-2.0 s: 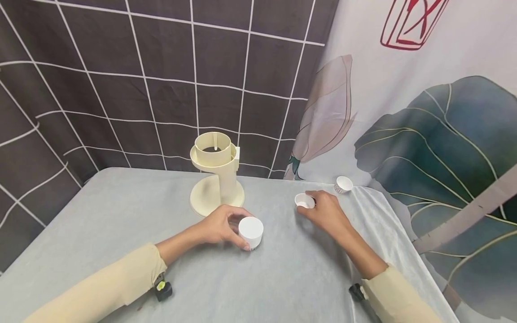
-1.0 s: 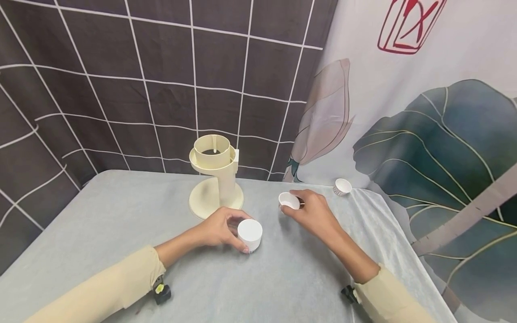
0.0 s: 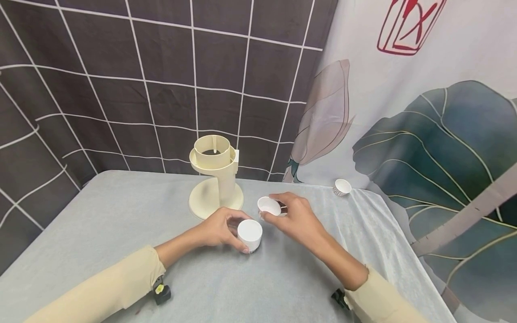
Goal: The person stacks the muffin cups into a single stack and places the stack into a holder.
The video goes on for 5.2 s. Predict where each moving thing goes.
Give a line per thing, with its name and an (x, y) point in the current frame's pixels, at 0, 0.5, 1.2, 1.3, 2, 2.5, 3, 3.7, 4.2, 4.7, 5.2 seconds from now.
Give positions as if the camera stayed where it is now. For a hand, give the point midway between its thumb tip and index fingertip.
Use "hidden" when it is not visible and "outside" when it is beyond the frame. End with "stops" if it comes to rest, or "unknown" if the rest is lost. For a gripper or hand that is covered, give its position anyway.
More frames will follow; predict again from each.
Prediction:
white paper muffin cup: (269, 207) (257, 215) (252, 225) (251, 227) stops
right hand: (268, 207) (256, 215) (251, 227) (251, 228) (251, 232) (251, 237) (250, 237) (249, 236) (252, 235) (257, 227) (259, 226)

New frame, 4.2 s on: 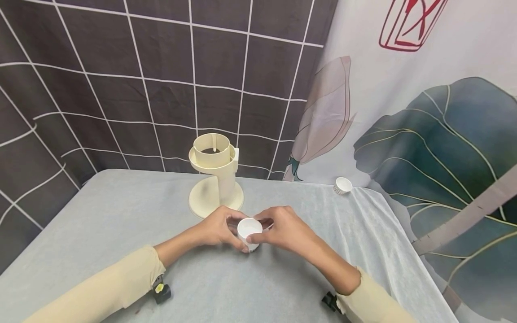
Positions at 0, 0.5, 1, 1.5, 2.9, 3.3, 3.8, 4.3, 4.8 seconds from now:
right hand: (252, 235) (257, 226) (259, 225) (260, 227) (275, 220) (287, 211) (305, 199) (321, 193) (337, 187)

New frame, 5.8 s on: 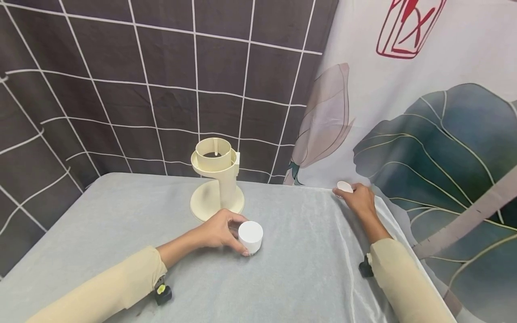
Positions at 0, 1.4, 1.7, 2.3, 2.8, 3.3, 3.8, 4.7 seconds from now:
white paper muffin cup: (344, 188) (337, 191) (330, 191) (308, 190) (292, 189) (275, 197) (261, 208) (249, 226)
right hand: (348, 189) (342, 188) (335, 189) (313, 189) (295, 189) (277, 198) (264, 209) (252, 228)

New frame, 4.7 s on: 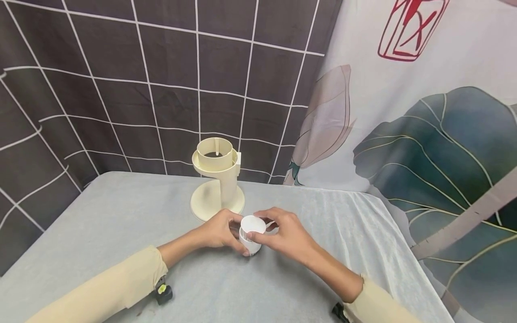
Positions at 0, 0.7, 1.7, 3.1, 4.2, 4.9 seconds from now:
stack of white muffin cups: (250, 243) (251, 244) (251, 242) (249, 239) (234, 197) (221, 141)
left hand: (254, 245) (253, 247) (255, 246) (249, 234) (234, 188) (220, 131)
right hand: (253, 228) (252, 235) (252, 237) (254, 235) (241, 190) (227, 131)

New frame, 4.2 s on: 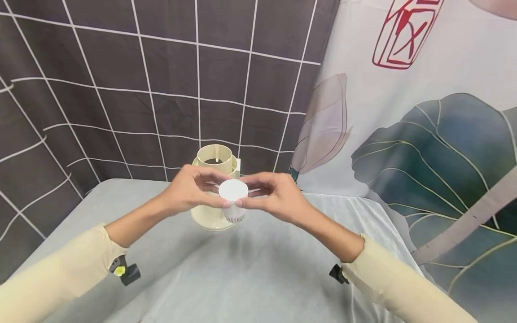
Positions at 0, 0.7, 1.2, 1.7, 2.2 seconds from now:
stack of white muffin cups: (233, 202) (220, 147) (213, 141) (215, 146) (214, 150)
left hand: (233, 194) (219, 137) (213, 132) (216, 141) (215, 148)
right hand: (240, 195) (226, 137) (220, 132) (221, 141) (219, 149)

